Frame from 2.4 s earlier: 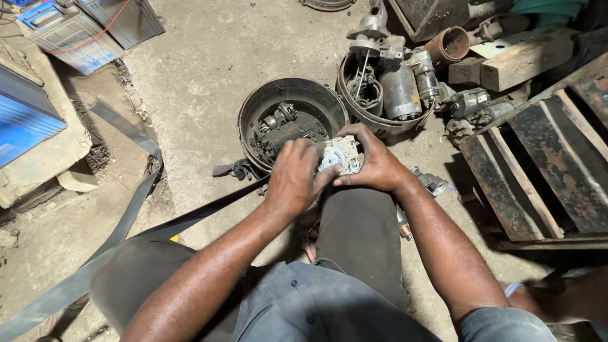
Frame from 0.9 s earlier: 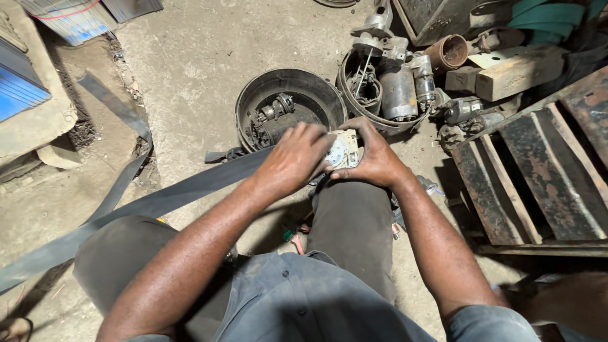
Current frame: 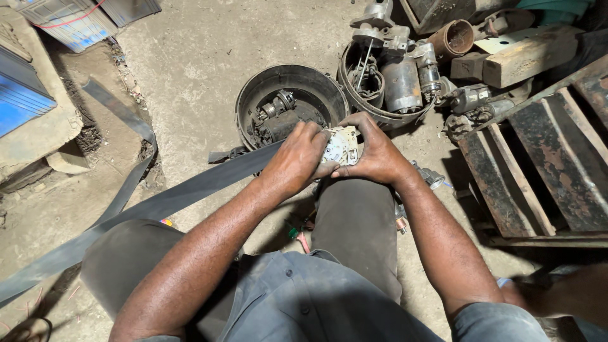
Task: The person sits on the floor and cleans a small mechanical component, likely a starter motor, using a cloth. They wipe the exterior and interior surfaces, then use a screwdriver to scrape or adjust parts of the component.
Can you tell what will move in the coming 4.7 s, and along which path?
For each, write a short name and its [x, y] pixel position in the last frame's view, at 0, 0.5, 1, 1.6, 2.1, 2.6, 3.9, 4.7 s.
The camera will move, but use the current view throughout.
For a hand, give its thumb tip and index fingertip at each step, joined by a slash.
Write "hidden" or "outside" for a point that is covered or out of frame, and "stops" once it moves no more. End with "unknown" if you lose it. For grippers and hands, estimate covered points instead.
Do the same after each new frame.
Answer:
seat belt retractor with white plastic side: [340, 147] [341, 148] [340, 146] [339, 145] [342, 146] [341, 145] [336, 139] [312, 132]
left hand: [335, 169]/[327, 138] [331, 170]/[330, 136] [335, 166]/[325, 135] [339, 164]/[322, 138] [327, 166]/[334, 132] [328, 162]/[324, 132] [330, 154]/[327, 122] [324, 176]/[299, 118]
right hand: [334, 178]/[341, 123] [333, 178]/[341, 123] [334, 178]/[342, 123] [335, 176]/[344, 122] [334, 175]/[344, 123] [334, 177]/[342, 121] [333, 165]/[343, 116] [333, 125]/[306, 106]

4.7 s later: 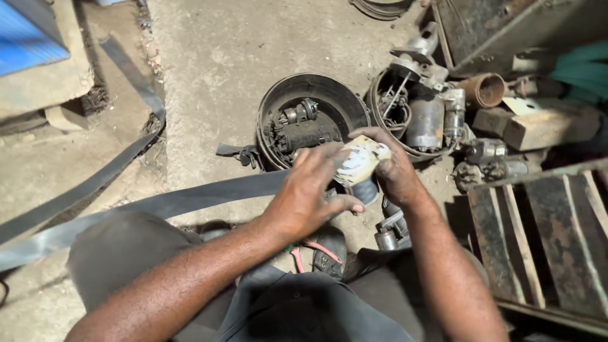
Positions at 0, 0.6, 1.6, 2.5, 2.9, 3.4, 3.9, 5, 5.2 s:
seat belt retractor with white plastic side: [358, 165] [343, 173] [330, 159] [324, 155] [317, 153] [318, 156] [317, 156] stops
left hand: [360, 213]/[348, 147] [350, 226]/[333, 135] [308, 129]/[323, 137] [304, 122]/[319, 129] [292, 117]/[310, 129] [298, 117]/[304, 140] [294, 117]/[308, 137] [291, 118]/[306, 135] [290, 120]/[305, 134]
right hand: [389, 168]/[355, 135] [370, 136]/[330, 147] [358, 129]/[335, 132] [355, 126]/[334, 129] [350, 121]/[325, 125] [346, 124]/[323, 131] [343, 127]/[322, 128] [318, 144]/[320, 129] [319, 142]/[318, 130]

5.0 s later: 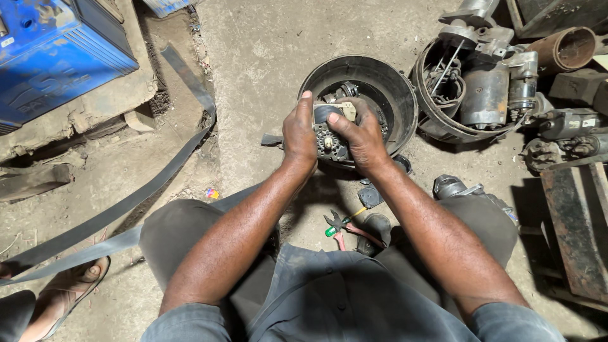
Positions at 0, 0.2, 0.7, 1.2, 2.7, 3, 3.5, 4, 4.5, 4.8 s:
seat belt retractor with white plastic side: [331, 130] [331, 131] [331, 136] [335, 133] [365, 139] [355, 144] [344, 133] [340, 123] [333, 126] [337, 127]
left hand: [305, 94]/[324, 110] [304, 96]/[324, 110] [303, 94]/[323, 111] [307, 91]/[328, 102] [373, 189]/[355, 139] [369, 191]/[348, 122] [353, 164]/[335, 97] [309, 87]/[323, 97] [294, 79]/[322, 89] [298, 81]/[325, 93]
right hand: [332, 119]/[338, 103] [333, 117]/[336, 104] [334, 115]/[335, 109] [367, 97]/[342, 102] [401, 133]/[359, 86] [393, 137]/[355, 93] [382, 155]/[351, 86] [340, 166]/[360, 82] [363, 116]/[347, 101] [376, 92]/[347, 94]

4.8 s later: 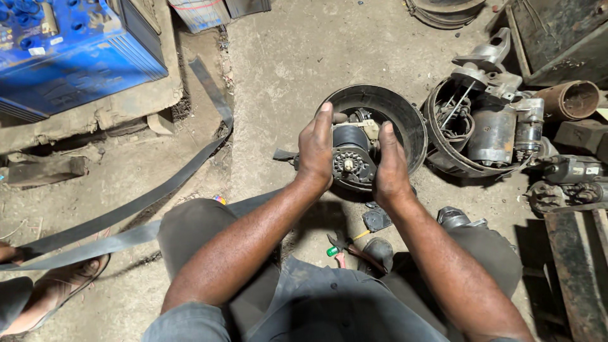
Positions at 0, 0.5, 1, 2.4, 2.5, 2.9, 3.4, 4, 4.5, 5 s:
seat belt retractor with white plastic side: [352, 153] [353, 156] [357, 155] [381, 133] [380, 133] [377, 132] [379, 132] [379, 145] [380, 148] [375, 173]
long grey seat belt strap: [240, 207] [240, 207] [240, 207] [232, 208] [228, 209] [224, 209] [226, 208] [207, 210] [220, 202] [220, 202]
left hand: [322, 107]/[344, 120] [325, 108]/[345, 122] [328, 108]/[335, 113] [334, 164]/[343, 159] [337, 166]/[342, 160] [332, 166]/[339, 161] [326, 168]/[338, 160] [349, 162]/[362, 117] [351, 153]/[353, 119] [371, 191]/[372, 136]
right hand: [393, 125]/[365, 124] [392, 126]/[363, 125] [395, 125]/[370, 123] [413, 112]/[382, 116] [416, 112]/[382, 112] [413, 111]/[376, 110] [416, 112]/[376, 112] [416, 130]/[377, 120] [387, 175]/[405, 115] [358, 216]/[399, 171]

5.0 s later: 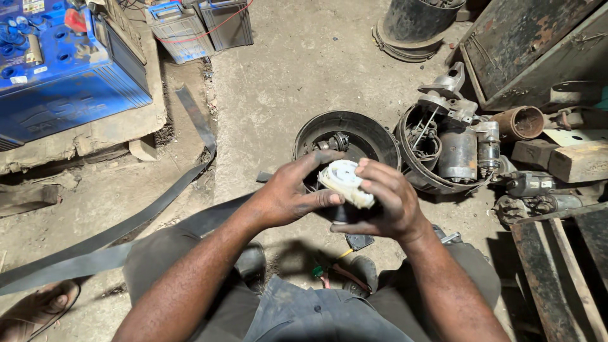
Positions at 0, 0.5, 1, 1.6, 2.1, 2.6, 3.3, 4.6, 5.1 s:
seat belt retractor with white plastic side: [346, 188] [345, 192] [342, 165] [366, 164] [401, 180] [400, 215] [399, 219] [404, 221] [405, 219]
long grey seat belt strap: [204, 219] [204, 219] [204, 219] [204, 219] [182, 228] [244, 204] stops
left hand: [343, 204]/[341, 155] [340, 214]/[338, 165] [346, 190]/[323, 148] [310, 196]/[308, 143] [294, 209]/[308, 175] [390, 241]/[388, 197] [396, 246]/[391, 201] [402, 246]/[395, 204] [401, 244]/[396, 202]
right hand: [333, 230]/[365, 184] [337, 218]/[359, 195] [364, 192]/[377, 124] [381, 185]/[388, 129] [411, 204]/[428, 145] [404, 237]/[432, 187] [415, 225]/[426, 195] [413, 236]/[428, 192] [417, 227]/[426, 188]

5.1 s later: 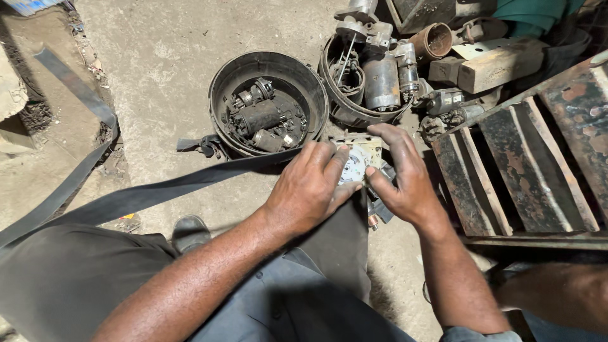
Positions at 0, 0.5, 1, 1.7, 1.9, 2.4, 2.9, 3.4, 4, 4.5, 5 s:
long grey seat belt strap: [157, 193] [157, 193] [157, 193] [157, 193] [140, 218] [143, 204] stops
left hand: [357, 189]/[347, 147] [351, 187]/[344, 143] [347, 187]/[334, 143] [301, 175]/[298, 135] [261, 179]/[267, 168] [357, 191]/[348, 145] [350, 182]/[346, 139] [348, 181]/[345, 141] [349, 184]/[344, 141] [351, 181]/[344, 140] [348, 177]/[336, 143]
right hand: [369, 168]/[374, 126] [366, 166]/[373, 124] [363, 162]/[369, 120] [373, 164]/[375, 126] [376, 166]/[382, 129] [371, 168]/[379, 129] [367, 165]/[378, 127] [368, 166]/[378, 127] [372, 161]/[372, 131] [369, 155]/[367, 133] [366, 159]/[363, 133]

